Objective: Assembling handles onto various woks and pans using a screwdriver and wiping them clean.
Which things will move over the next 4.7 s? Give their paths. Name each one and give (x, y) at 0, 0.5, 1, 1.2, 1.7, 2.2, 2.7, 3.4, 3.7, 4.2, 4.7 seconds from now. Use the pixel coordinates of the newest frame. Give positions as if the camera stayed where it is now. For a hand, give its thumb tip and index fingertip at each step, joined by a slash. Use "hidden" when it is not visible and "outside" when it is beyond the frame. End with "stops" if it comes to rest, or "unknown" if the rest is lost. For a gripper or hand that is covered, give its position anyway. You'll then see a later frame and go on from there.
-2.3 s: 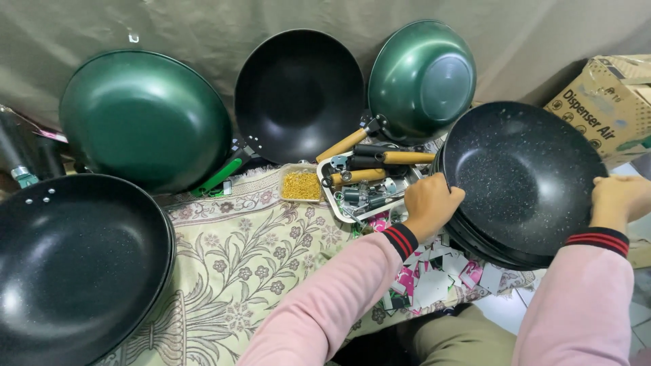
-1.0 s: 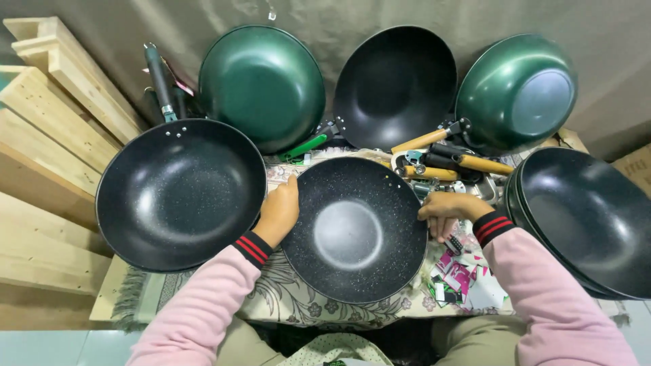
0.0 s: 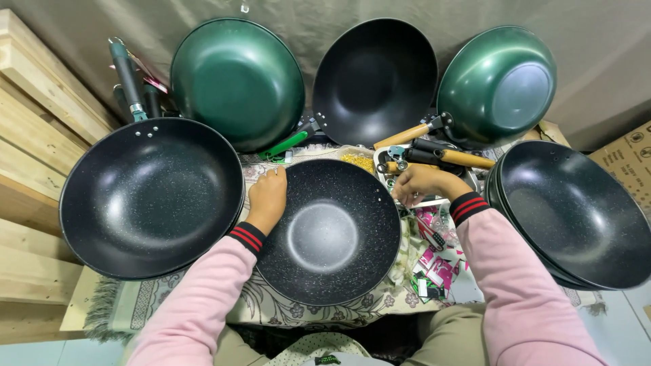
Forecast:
green wok with speckled black interior, no handle: (325, 232) (324, 233) (324, 233) (324, 233) (324, 233) (324, 233) (324, 233) (318, 220) (351, 217) (332, 216) (320, 215)
metal handle bracket: hidden hidden (398, 157) (396, 157) (379, 161) (337, 175) (354, 183) (367, 168) (396, 136) (375, 132) (370, 131)
left hand: (274, 180)/(278, 179) (316, 165)/(318, 165) (391, 181)/(391, 176) (392, 183)/(394, 176) (368, 192)/(352, 158) (331, 186)/(337, 185) (354, 213)/(348, 202) (358, 262)/(376, 255) (335, 234)/(344, 224) (324, 212)/(317, 218) (305, 193)/(301, 206)
right hand: (395, 198)/(394, 197) (417, 164)/(415, 160) (397, 175)/(395, 160) (395, 172)/(396, 165) (387, 138)/(391, 142) (348, 168)/(350, 154) (359, 186)/(359, 186) (370, 173)/(368, 172) (390, 141)/(389, 142) (377, 137)/(375, 143) (368, 129)/(366, 135)

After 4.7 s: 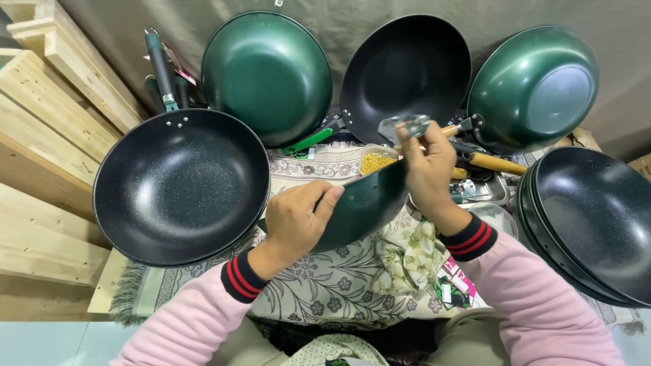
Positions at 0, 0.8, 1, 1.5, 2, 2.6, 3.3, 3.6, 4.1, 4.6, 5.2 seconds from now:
metal handle bracket: (405, 128) (364, 169) (363, 164) (360, 168) (357, 174) (358, 179) (355, 182) (354, 183) (354, 190) stops
left hand: (338, 187)/(332, 200) (326, 171)/(326, 191) (326, 170)/(328, 190) (329, 169)/(331, 188) (329, 172)/(329, 190) (337, 178)/(334, 190) (334, 179)/(342, 188) (333, 175)/(340, 188) (339, 187)/(344, 193) (334, 188)/(344, 193) (332, 192)/(342, 192)
right hand: (403, 125)/(400, 132) (368, 159)/(372, 156) (363, 160)/(373, 158) (360, 164)/(370, 163) (358, 170)/(363, 166) (358, 173)/(364, 172) (353, 176)/(359, 176) (353, 178)/(361, 175) (354, 182)/(360, 180) stops

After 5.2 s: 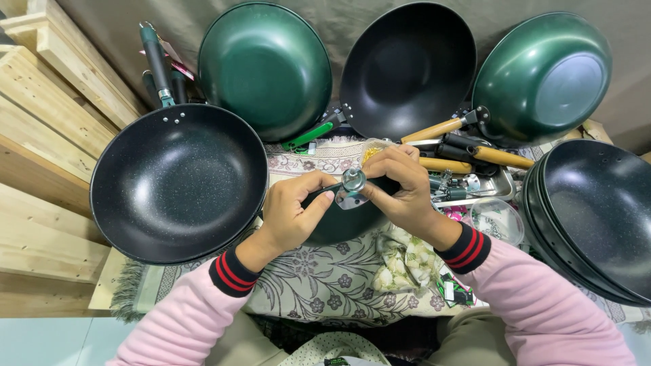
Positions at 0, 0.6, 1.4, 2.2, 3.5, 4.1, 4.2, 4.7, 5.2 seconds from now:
left hand: (330, 189)/(340, 189) (342, 199)/(341, 192) (345, 198)/(341, 191) (347, 198)/(342, 192) (349, 191)/(348, 190) stops
right hand: (351, 180)/(359, 179) (350, 185)/(357, 179) (371, 196)/(361, 169) (366, 202)/(364, 174) stops

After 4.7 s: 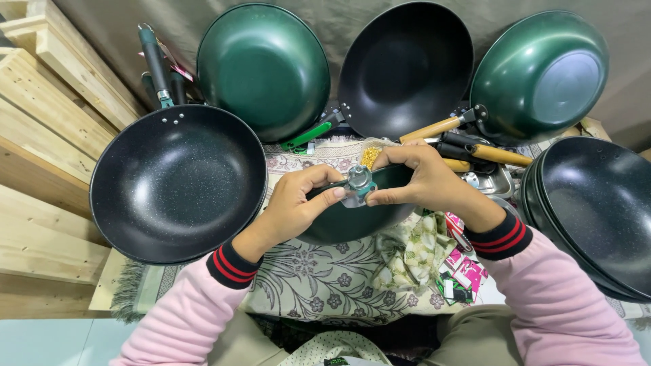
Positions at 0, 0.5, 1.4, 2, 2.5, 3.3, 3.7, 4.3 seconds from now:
green wok with speckled black interior, no handle: (348, 213) (348, 214) (349, 216) (351, 217) (351, 217) (360, 205) (360, 202) (348, 184)
metal handle bracket: (358, 186) (358, 187) (358, 192) (358, 194) (357, 195) (355, 185) (351, 182) (332, 165)
left hand: (347, 186)/(352, 188) (344, 187)/(348, 189) (344, 195)/(349, 192) (350, 208)/(348, 195) (353, 208)/(348, 197) (345, 193)/(341, 191) (343, 191)/(336, 192) (329, 175)/(322, 182)
right hand: (363, 203)/(367, 179) (364, 202)/(368, 179) (366, 203)/(368, 179) (367, 204)/(369, 181) (367, 205)/(370, 184) (415, 135)/(418, 121) (447, 167)/(448, 163) (486, 226)/(487, 220)

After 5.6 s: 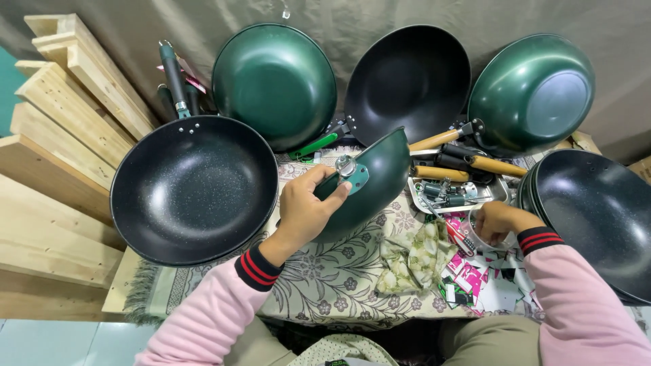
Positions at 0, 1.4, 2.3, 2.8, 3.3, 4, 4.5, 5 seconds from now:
right hand: (485, 243)/(479, 236) (480, 242)/(476, 236) (474, 238)/(476, 235) (470, 236)/(470, 225) (466, 232)/(470, 229) (466, 233)/(473, 231) (482, 233)/(474, 216) (484, 242)/(479, 238)

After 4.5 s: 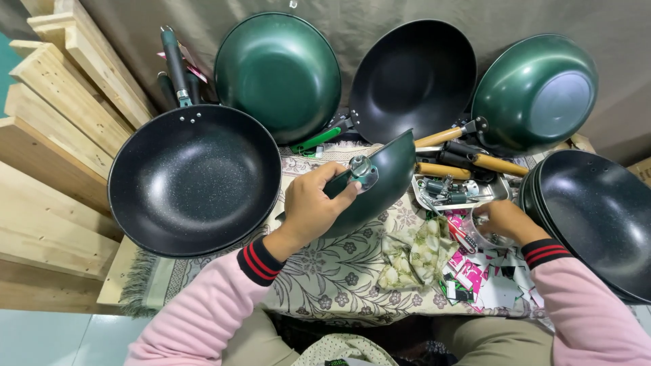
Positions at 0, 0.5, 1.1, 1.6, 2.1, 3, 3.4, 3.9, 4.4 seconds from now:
green wok with speckled black interior, no handle: (364, 193) (363, 192) (365, 193) (366, 192) (367, 192) (378, 201) (372, 204) stops
metal handle bracket: (362, 172) (362, 172) (363, 171) (364, 172) (365, 174) (378, 183) (375, 186) (376, 188) (377, 191)
left hand: (357, 182)/(346, 186) (356, 183)/(347, 186) (357, 182)/(349, 186) (358, 182)/(350, 186) (362, 183)/(346, 190) (370, 190)/(367, 185) (367, 193)/(374, 171) (372, 194)/(379, 170) (368, 196)/(368, 191)
right hand: (482, 231)/(474, 213) (483, 240)/(478, 236) (477, 230)/(479, 231) (481, 232)/(478, 228) (487, 222)/(483, 221) (414, 129)/(416, 125) (411, 129)/(411, 126) stops

